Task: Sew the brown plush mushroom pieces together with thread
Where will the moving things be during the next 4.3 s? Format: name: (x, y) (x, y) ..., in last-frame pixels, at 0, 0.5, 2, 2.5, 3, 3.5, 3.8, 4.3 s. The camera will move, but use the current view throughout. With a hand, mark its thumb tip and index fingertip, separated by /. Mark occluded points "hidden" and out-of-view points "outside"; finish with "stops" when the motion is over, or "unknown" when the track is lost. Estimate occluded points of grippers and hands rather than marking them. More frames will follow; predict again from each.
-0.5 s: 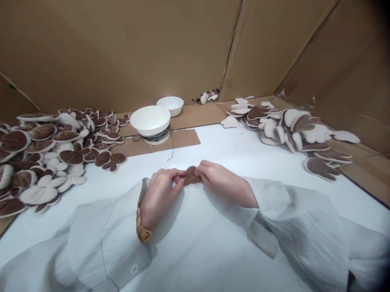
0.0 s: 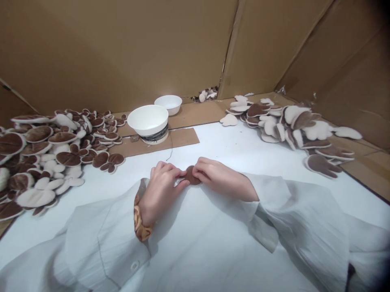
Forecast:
left hand: (188, 180)/(187, 177) (187, 180)/(190, 182) (187, 172)/(185, 175) stops
right hand: (197, 172)/(196, 182) (193, 174)/(190, 184) (199, 170)/(196, 171) (193, 177)/(192, 172) (194, 175)/(192, 178) (189, 178)/(194, 178) (194, 177)/(192, 174) (194, 174)/(196, 177)

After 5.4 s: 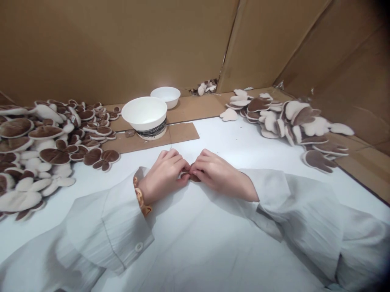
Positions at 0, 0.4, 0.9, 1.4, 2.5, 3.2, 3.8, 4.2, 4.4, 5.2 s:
left hand: (186, 172)/(187, 172) (185, 173)/(187, 171) (185, 172)/(187, 172) (185, 172)/(186, 173) (187, 173)/(185, 175) (187, 173)/(190, 172) (187, 174)/(190, 173) (187, 173)/(190, 173) (193, 173)/(191, 173) (194, 174)/(188, 176)
right hand: (194, 170)/(194, 179) (204, 168)/(205, 177) (197, 174)/(199, 177) (194, 174)/(199, 178) (191, 170)/(191, 181) (204, 165)/(206, 176) (197, 175)/(200, 180) (200, 170)/(197, 173) (201, 169)/(198, 172) (194, 172)/(191, 180)

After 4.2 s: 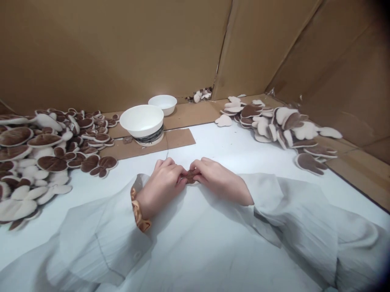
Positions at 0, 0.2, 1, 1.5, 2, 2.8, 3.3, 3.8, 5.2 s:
right hand: (197, 175)/(194, 177) (198, 174)/(195, 177) (191, 177)/(188, 185) (193, 175)/(193, 184) (203, 171)/(205, 182) (192, 178)/(190, 186) (201, 172)/(201, 183) (202, 171)/(204, 181) (198, 176)/(191, 167)

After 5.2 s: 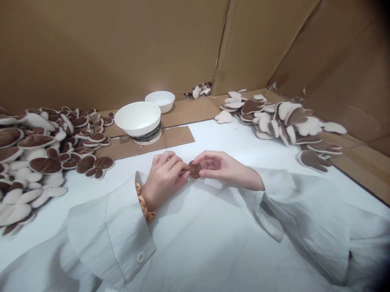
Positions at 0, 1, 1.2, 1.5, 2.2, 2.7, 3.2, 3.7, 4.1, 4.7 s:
right hand: (199, 176)/(192, 167) (204, 166)/(200, 169) (200, 170)/(197, 176) (201, 167)/(200, 174) (194, 174)/(194, 172) (197, 172)/(196, 174) (194, 172)/(193, 172) (195, 172)/(196, 175) (196, 170)/(195, 174) (201, 159)/(198, 161)

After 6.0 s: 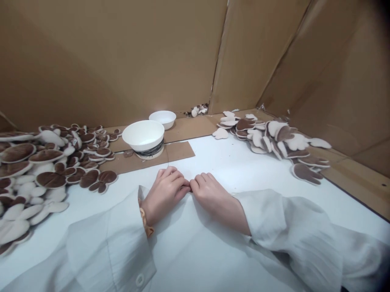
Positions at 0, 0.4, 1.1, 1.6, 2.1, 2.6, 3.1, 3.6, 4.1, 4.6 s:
brown and white plush piece: (190, 187) (187, 189) (196, 174) (161, 160) (158, 156) (158, 157) (161, 155) (160, 167) (155, 181) (155, 188)
needle with dark thread: (186, 185) (159, 172) hidden hidden hidden (161, 170) (161, 200) (147, 195) (151, 200) (151, 199)
left hand: (190, 186)/(188, 189) (161, 174)/(161, 172) (160, 171)/(159, 177) (160, 182)/(160, 189) (161, 196)/(162, 201) (167, 172)/(163, 167) (161, 199)/(165, 200) (146, 200)/(151, 198) (148, 205)/(153, 201) (147, 204)/(153, 200)
right hand: (202, 188)/(197, 192) (194, 191)/(189, 189) (198, 177)/(196, 180) (161, 164)/(161, 163) (159, 159)/(157, 156) (160, 160)/(157, 158) (162, 158)/(158, 156) (162, 171)/(161, 169) (160, 182)/(158, 185) (162, 184)/(164, 190)

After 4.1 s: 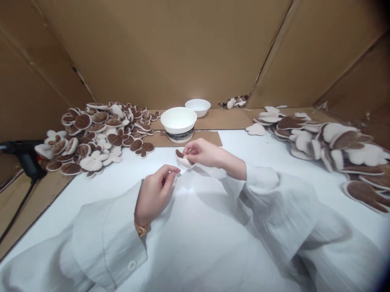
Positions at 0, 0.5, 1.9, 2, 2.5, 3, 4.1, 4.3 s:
brown and white plush piece: (183, 157) (182, 163) (182, 160) (178, 164) (175, 160) (178, 161) stops
left hand: (175, 173)/(179, 173) (175, 173)/(179, 172) (173, 164)/(178, 165) (171, 159)/(175, 161) (167, 158)/(171, 161) (174, 172)/(178, 172) (175, 172)/(178, 172) (172, 169)/(176, 168)
right hand: (187, 159)/(185, 161) (187, 162)/(189, 166) (183, 161)/(182, 164) (179, 167)/(179, 166) (182, 162)/(175, 162) (181, 163)/(180, 165) (183, 157)/(180, 161) (182, 161)/(180, 163)

